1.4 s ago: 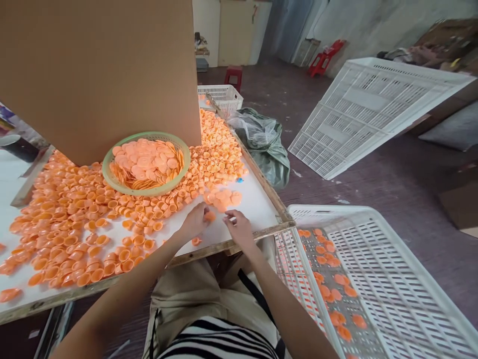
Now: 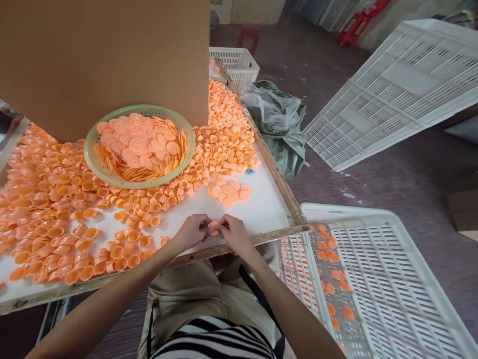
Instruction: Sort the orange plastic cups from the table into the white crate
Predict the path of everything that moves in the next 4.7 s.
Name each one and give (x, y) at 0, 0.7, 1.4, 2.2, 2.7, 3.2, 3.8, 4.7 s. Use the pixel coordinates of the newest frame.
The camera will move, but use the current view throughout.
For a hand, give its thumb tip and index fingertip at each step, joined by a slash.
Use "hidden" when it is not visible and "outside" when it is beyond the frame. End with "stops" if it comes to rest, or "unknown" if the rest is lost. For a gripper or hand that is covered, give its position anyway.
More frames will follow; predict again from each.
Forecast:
orange plastic disc: (214, 226) (214, 226) (349, 265) hidden hidden hidden hidden hidden
left hand: (209, 230)/(213, 228) (212, 227)/(211, 224) (184, 206)/(185, 193) (188, 236)/(187, 224) (194, 234)/(195, 229) (196, 238)/(199, 232) (194, 238)/(190, 229) (188, 244)/(190, 235)
right hand: (217, 226)/(218, 227) (217, 226)/(219, 228) (352, 266)/(352, 269) (214, 221)/(214, 219) (222, 220)/(221, 217) (221, 222)/(220, 229) (199, 237)/(196, 225) (200, 232)/(201, 232)

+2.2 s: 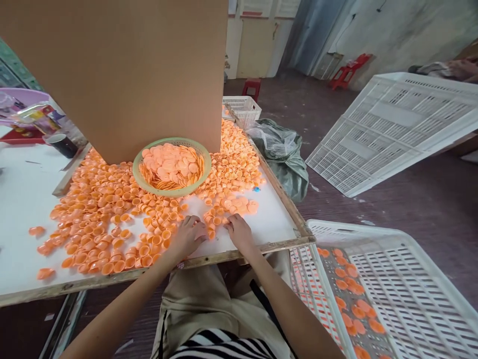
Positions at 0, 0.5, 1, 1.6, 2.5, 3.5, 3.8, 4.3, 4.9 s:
left hand: (205, 236)/(204, 226) (210, 234)/(211, 230) (212, 237)/(214, 233) (210, 237)/(207, 229) (205, 242)/(207, 235) (200, 219)/(205, 211) (203, 223)/(205, 217) (209, 217)/(210, 212) (201, 210)/(201, 211)
right hand: (227, 225)/(226, 225) (234, 224)/(232, 222) (232, 226)/(232, 233) (214, 236)/(212, 226) (215, 233)/(216, 234) (226, 224)/(225, 227) (210, 224)/(212, 219) (224, 215)/(224, 217) (222, 213)/(219, 212)

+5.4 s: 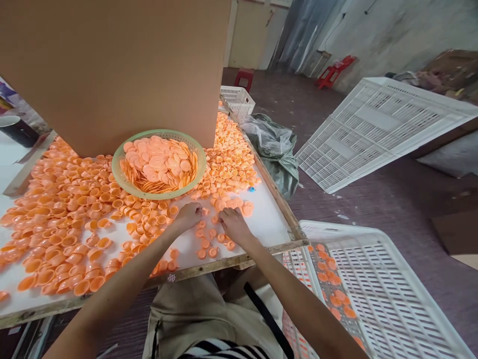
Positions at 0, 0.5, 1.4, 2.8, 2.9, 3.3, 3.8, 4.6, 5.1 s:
orange plastic disc: hidden (219, 206) (245, 232) (243, 227) (243, 226) (251, 230) hidden hidden hidden
orange plastic disc: hidden hidden hidden hidden hidden hidden (244, 211) (244, 239) (242, 234)
left hand: (198, 212)/(196, 217) (201, 212)/(200, 215) (236, 234)/(240, 232) (237, 230)/(239, 227) (237, 229)/(239, 226) (247, 225)/(244, 224) (245, 213)/(242, 211) (241, 240)/(240, 241) (237, 237)/(237, 235)
right hand: (226, 221)/(222, 222) (224, 208)/(225, 204) (247, 234)/(246, 231) (249, 235)/(248, 236) (249, 234)/(248, 236) (260, 231)/(260, 236) (319, 262)/(315, 262) (247, 239)/(247, 238) (243, 235)/(248, 238)

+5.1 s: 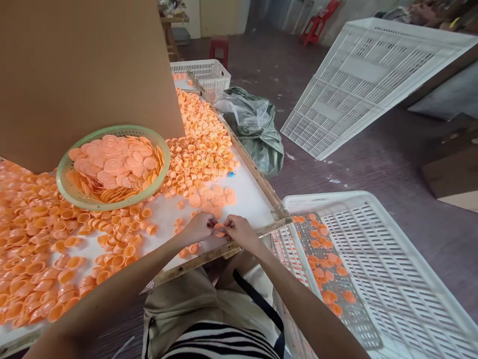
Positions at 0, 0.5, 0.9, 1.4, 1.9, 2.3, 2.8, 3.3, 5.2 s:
orange plastic disc: hidden hidden hidden hidden (216, 213) (216, 218) (202, 236) (207, 233) (318, 231)
left hand: (214, 231)/(215, 229) (216, 230)/(217, 225) (216, 227)/(216, 225) (219, 227)/(217, 224) (216, 221)/(214, 214) (216, 222)/(215, 216) (197, 239)/(195, 241) (201, 237)/(202, 234) (189, 209)/(194, 199)
right hand: (219, 228)/(225, 230) (223, 228)/(225, 227) (224, 227)/(225, 227) (223, 225)/(228, 228) (326, 247)/(330, 251) (243, 226)/(243, 225) (206, 238)/(205, 236) (210, 236)/(211, 233) (313, 229)/(320, 229)

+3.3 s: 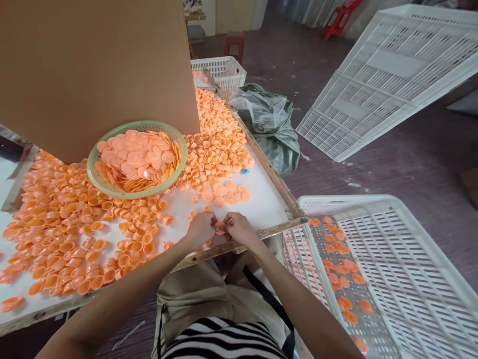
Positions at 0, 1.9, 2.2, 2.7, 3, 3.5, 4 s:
orange plastic disc: (220, 226) (335, 231) hidden hidden hidden hidden hidden
left hand: (214, 229)/(215, 226) (204, 202)/(209, 193) (205, 201)/(205, 191) (206, 224)/(205, 220) (216, 227)/(221, 224) (225, 223)/(221, 222) (222, 223)/(223, 222)
right hand: (223, 229)/(224, 226) (331, 229)/(338, 230) (283, 225)/(283, 223) (230, 222)/(233, 222) stops

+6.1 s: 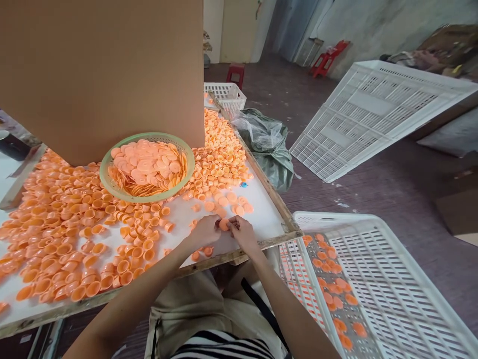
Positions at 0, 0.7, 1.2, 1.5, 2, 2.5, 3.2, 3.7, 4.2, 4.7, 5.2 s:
orange plastic disc: (224, 224) (227, 223) (227, 225) (313, 239) hidden hidden hidden hidden hidden hidden hidden
orange plastic disc: hidden hidden hidden (251, 209) (250, 212) (230, 234) (231, 230) (231, 226) (231, 224) (231, 225) (232, 228)
left hand: (218, 229)/(218, 229) (223, 226)/(222, 224) (226, 226)/(224, 225) (209, 239)/(213, 232) (221, 243)/(224, 242) (225, 237)/(229, 233) (229, 232)/(227, 232) (226, 231)/(227, 229) stops
right hand: (228, 224)/(228, 224) (228, 225)/(230, 226) (229, 225)/(231, 226) (318, 241)/(320, 242) (255, 215)/(252, 210) (233, 232)/(234, 232) (232, 232)/(234, 230) (232, 230)/(235, 229) (233, 229)/(234, 226) (231, 228)/(233, 227) (229, 230)/(233, 229)

